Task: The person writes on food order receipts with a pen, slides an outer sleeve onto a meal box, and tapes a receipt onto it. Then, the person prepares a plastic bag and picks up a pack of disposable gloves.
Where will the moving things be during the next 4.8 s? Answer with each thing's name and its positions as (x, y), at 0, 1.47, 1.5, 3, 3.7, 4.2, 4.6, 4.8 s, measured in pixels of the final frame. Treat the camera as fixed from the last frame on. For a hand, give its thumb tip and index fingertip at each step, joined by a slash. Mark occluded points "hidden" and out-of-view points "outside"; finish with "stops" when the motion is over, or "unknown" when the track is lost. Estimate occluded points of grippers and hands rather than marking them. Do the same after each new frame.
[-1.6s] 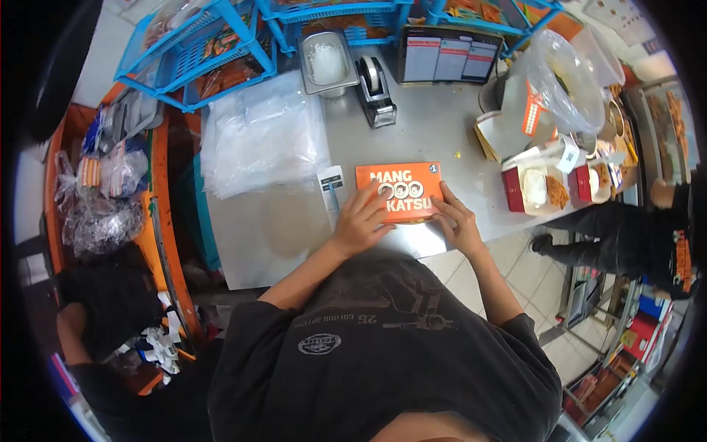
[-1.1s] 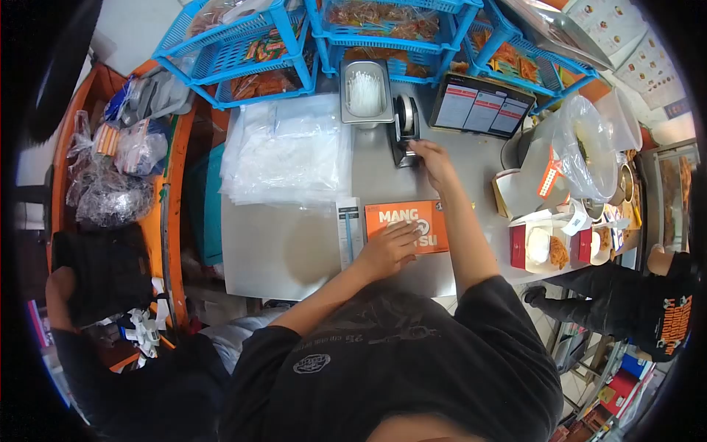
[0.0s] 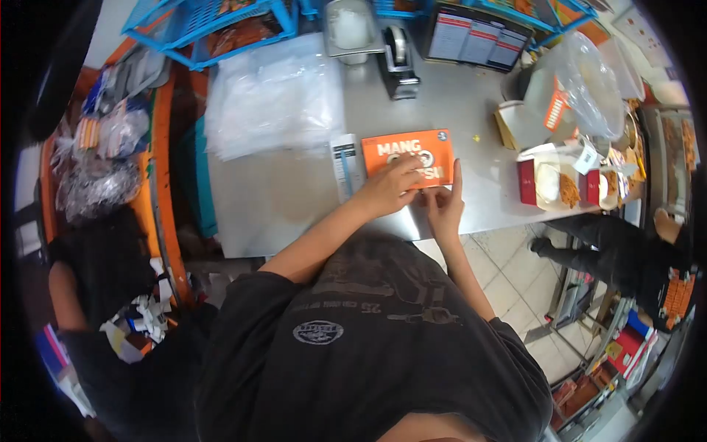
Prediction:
orange Mang Katsu meal box: (408, 159) (403, 173) (403, 173) (403, 173) (403, 173) (403, 173) (390, 187) (379, 196)
white order receipt: (346, 166) (324, 130) (323, 134) (355, 145) (401, 162) (407, 160) (415, 160) (398, 154)
left hand: (414, 192)/(420, 182) (324, 124)/(318, 114) (325, 126)/(318, 117) (336, 120)/(350, 122) (346, 150)/(350, 155) (359, 151)/(358, 150) (406, 179)/(396, 161) (429, 203)/(429, 173)
right hand: (428, 190)/(459, 162) (414, 94)/(421, 95) (414, 95)/(421, 96) (372, 157)/(388, 94) (449, 163)/(464, 137) (451, 164)/(465, 138) (452, 163)/(462, 133) (452, 160)/(462, 130)

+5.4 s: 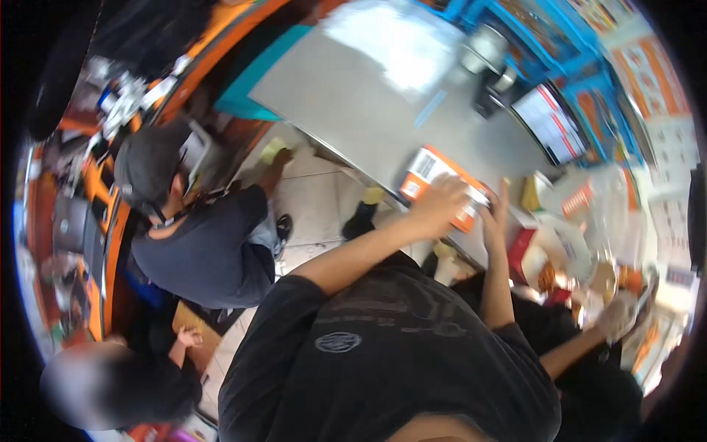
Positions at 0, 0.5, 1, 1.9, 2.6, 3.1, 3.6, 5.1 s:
orange Mang Katsu meal box: (444, 190) (460, 200) (462, 192) (468, 147) (472, 155) stops
white order receipt: (446, 179) (445, 181) (443, 185) (470, 145) (477, 153) stops
clear plastic bag: hidden hidden hidden hidden (392, 36) (392, 40) (393, 28) (432, 75)
left hand: (450, 220)/(469, 196) (454, 230)/(474, 203) (455, 220)/(481, 190) (431, 52)/(431, 33) (376, 49)/(375, 43) (385, 37)/(385, 34) (389, 41)/(391, 11) (427, 85)/(443, 67)
right hand: (480, 208)/(502, 180) (473, 203)/(482, 209) (481, 207)/(482, 217) (482, 116)/(470, 123) (395, 44)/(405, 48) (400, 38)/(404, 37) (403, 16)/(403, 14) (456, 104)/(448, 105)

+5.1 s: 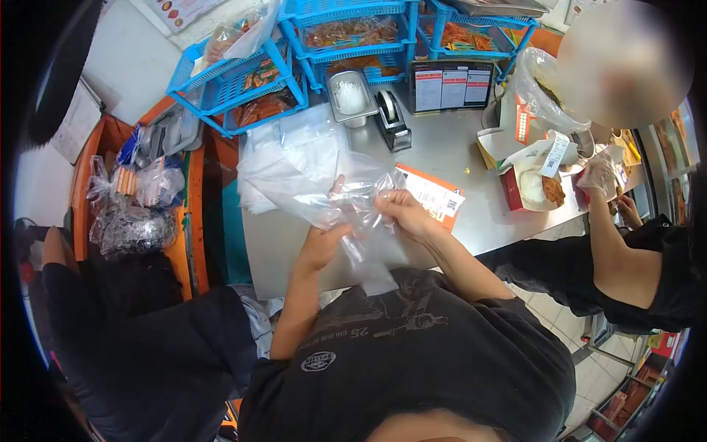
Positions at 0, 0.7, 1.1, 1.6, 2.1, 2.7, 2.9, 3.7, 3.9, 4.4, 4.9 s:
orange Mang Katsu meal box: (430, 200) (430, 200) (430, 200) (430, 200) (430, 200) (430, 200) (430, 200) (430, 171) stops
white order receipt: (433, 194) (433, 194) (433, 194) (433, 194) (433, 194) (433, 194) (433, 194) (431, 167) (427, 158) stops
clear plastic bag: (342, 204) (387, 220) (362, 232) (363, 224) (353, 209) (352, 224) (385, 222) (349, 194) (371, 221) (368, 244) (392, 228)
left hand: (347, 222)/(342, 189) (386, 223)/(375, 228) (346, 233)/(336, 247) (343, 226)/(337, 224) (285, 191)/(291, 187) (242, 230)/(264, 219) (328, 259)/(331, 257) (314, 192)/(321, 190) (334, 210)/(329, 205) (309, 234)/(303, 231) (368, 260)/(365, 219)
right hand: (377, 202)/(374, 206) (364, 196)/(371, 214) (362, 226)/(373, 234) (379, 201)/(374, 200) (410, 198)/(415, 196) (442, 209)/(442, 212) (438, 158)/(438, 159) (404, 196)/(410, 156) (412, 225)/(415, 195) (413, 251)/(402, 226) (434, 123)/(439, 109)

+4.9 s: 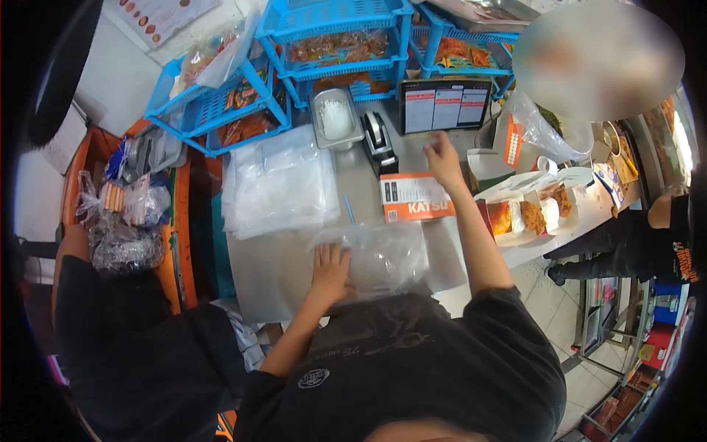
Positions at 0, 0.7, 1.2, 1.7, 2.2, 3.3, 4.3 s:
left hand: (351, 292)/(348, 251) (335, 208)/(332, 195) (327, 219)/(325, 212) (370, 259)/(369, 243) (212, 103)/(200, 101) (236, 190)/(237, 189) (191, 226)/(192, 225)
right hand: (423, 151)/(429, 135) (384, 120)/(384, 108) (365, 123)/(366, 120) (429, 218)/(418, 171) (423, 218)/(418, 169) (398, 177)/(398, 145) (214, 215)/(204, 199)

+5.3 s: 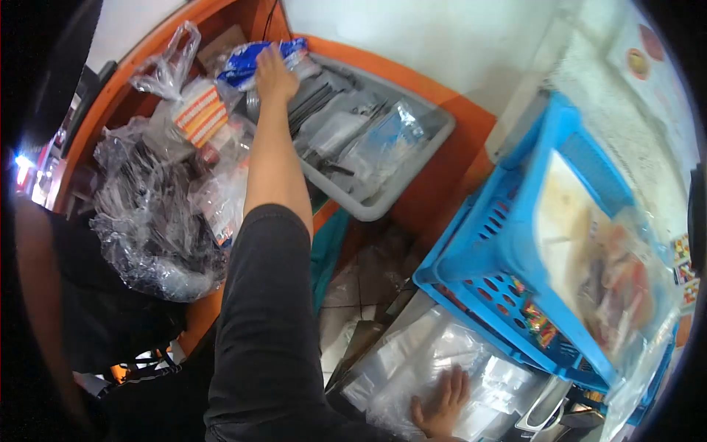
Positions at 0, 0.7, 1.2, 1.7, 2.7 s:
blue pack of disposable gloves: (252, 61) (263, 60) (266, 60) (237, 31) hidden
left hand: (294, 68)/(273, 47) (307, 60)/(296, 57) (289, 67)/(285, 66) (231, 39)/(223, 46) unknown

